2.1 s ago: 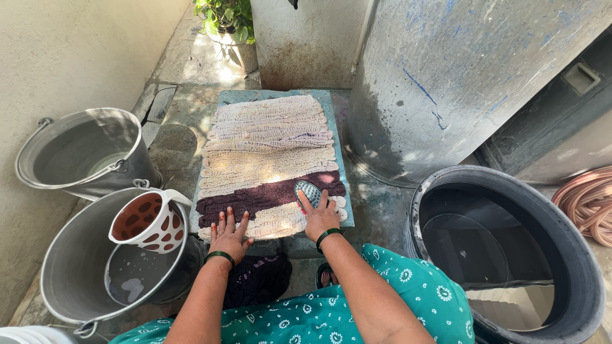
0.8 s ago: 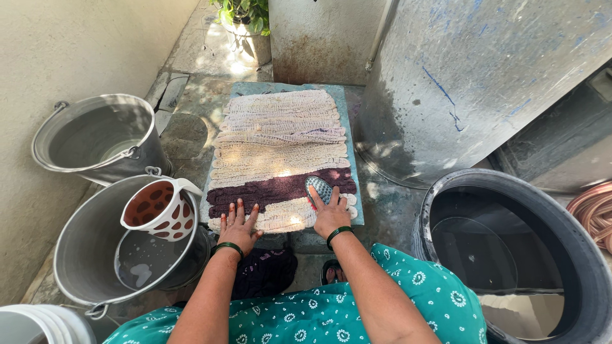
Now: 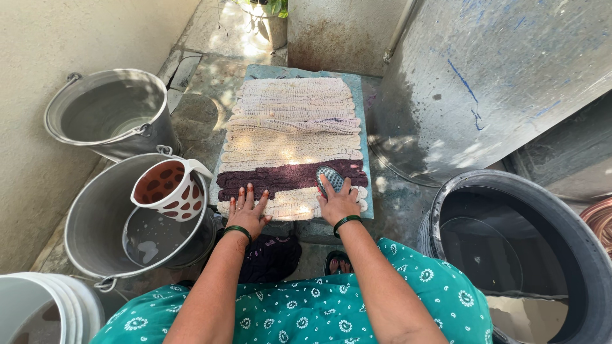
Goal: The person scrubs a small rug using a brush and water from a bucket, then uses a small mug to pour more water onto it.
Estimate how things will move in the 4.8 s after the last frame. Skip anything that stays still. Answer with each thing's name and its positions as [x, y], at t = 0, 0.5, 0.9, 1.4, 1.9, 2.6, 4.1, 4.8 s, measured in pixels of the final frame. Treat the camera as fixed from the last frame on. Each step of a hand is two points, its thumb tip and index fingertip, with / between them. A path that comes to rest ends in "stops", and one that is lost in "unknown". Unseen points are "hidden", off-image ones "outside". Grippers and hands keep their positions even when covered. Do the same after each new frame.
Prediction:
oval blue-grey scrub brush: [331, 180] [331, 178] [330, 178] [331, 179] [331, 179] [330, 180] [304, 184] [335, 170]
right hand: [320, 199]/[322, 177] [322, 197]/[321, 174] [323, 198]/[321, 174] [322, 197]/[322, 174] [323, 197]/[321, 175] [323, 199]/[321, 176] [288, 203]/[311, 179] [325, 181]/[337, 164]

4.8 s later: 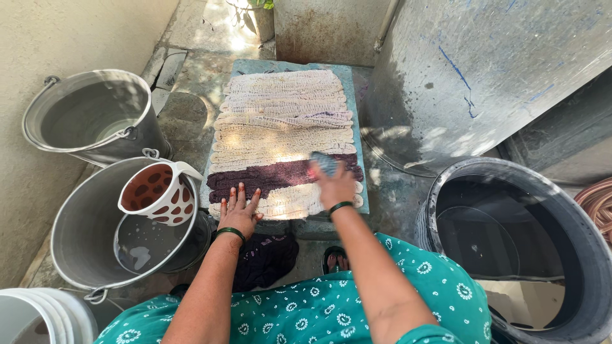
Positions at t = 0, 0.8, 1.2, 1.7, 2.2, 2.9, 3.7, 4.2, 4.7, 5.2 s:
oval blue-grey scrub brush: [325, 165] [312, 177] [320, 181] [320, 181] [320, 181] [320, 181] [320, 181] [320, 181] [314, 182] [284, 170]
left hand: [261, 212]/[259, 190] [264, 222]/[258, 191] [262, 225]/[261, 194] [267, 219]/[266, 188] [261, 230]/[262, 202] [264, 229]/[265, 201] [260, 231]/[262, 203] [262, 230]/[264, 202] [262, 233]/[265, 204] [257, 227]/[261, 202]
right hand: [316, 177]/[327, 159] [313, 198]/[313, 168] [334, 183]/[330, 161] [335, 190]/[337, 174] [365, 142]/[364, 139] [388, 132]/[387, 135] [401, 131]/[377, 136] [394, 131]/[373, 137] [316, 173]/[324, 157] [278, 181]/[290, 163]

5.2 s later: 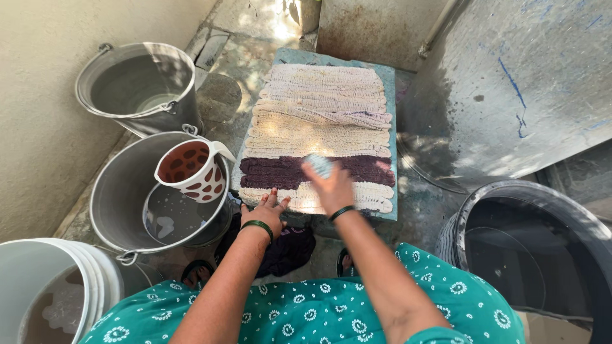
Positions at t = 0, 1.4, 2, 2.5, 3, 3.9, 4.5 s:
oval blue-grey scrub brush: [319, 169] [325, 146] [366, 149] [365, 150] [360, 146] [373, 146] [339, 152]
white mug with brown spots: [192, 170] [192, 170] [192, 166] [160, 170] [197, 204] [165, 186] [238, 166]
left hand: [282, 222]/[289, 198] [284, 218]/[290, 197] [201, 182]/[194, 167] [157, 169]/[151, 168] [173, 199]/[166, 203] [164, 181]/[156, 181] [239, 169]/[241, 163]
right hand: [310, 179]/[323, 163] [309, 157]/[326, 153] [352, 164]/[357, 146] [354, 163]/[358, 145] [353, 159]/[357, 144] [357, 160]/[363, 142] [327, 162]/[349, 157]

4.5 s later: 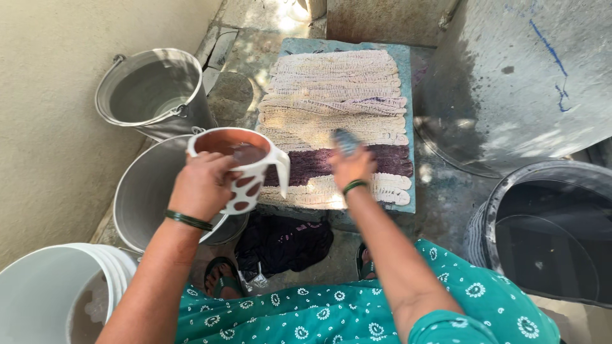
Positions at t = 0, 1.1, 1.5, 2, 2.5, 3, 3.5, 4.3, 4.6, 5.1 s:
oval blue-grey scrub brush: [347, 144] [288, 157] [312, 154] [340, 153] [368, 153] [397, 146] [397, 146] [393, 145] [384, 147] [380, 137]
white mug with brown spots: [232, 169] [269, 192] [303, 187] [327, 191] [315, 173] [199, 175] [187, 189] [197, 168] [197, 171] [205, 169]
left hand: [234, 173]/[235, 166] [272, 204]/[280, 188] [305, 198]/[306, 190] [342, 190]/[352, 173] [324, 185]/[326, 167] [204, 185]/[203, 173] [187, 194]/[182, 194] [209, 172]/[207, 168] [234, 169]/[226, 150] [287, 176]/[276, 157]
right hand: [337, 156]/[361, 148] [285, 179]/[286, 157] [301, 174]/[292, 156] [322, 180]/[324, 159] [352, 167]/[355, 148] [380, 159]/[387, 141] [382, 159]/[389, 141] [377, 158]/[383, 140] [368, 159]/[375, 142] [368, 150]/[385, 130]

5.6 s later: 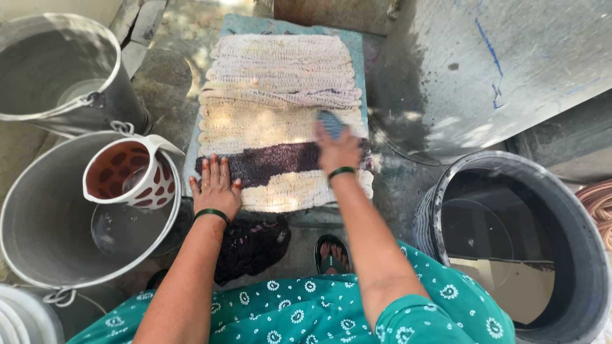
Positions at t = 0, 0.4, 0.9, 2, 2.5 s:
oval blue-grey scrub brush: [332, 126] [328, 130] [359, 152] [353, 172] [302, 161]
cream and maroon striped rug: [284, 120] [284, 120] [281, 126] [280, 129] [276, 133]
left hand: [237, 182]/[223, 158] [236, 182]/[222, 160] [241, 193]/[225, 170] [266, 241]/[232, 200] [318, 231]/[291, 188]
right hand: [320, 144]/[334, 120] [324, 137]/[350, 129] [345, 166]/[348, 145] [340, 191]/[360, 167] [288, 184]/[303, 155]

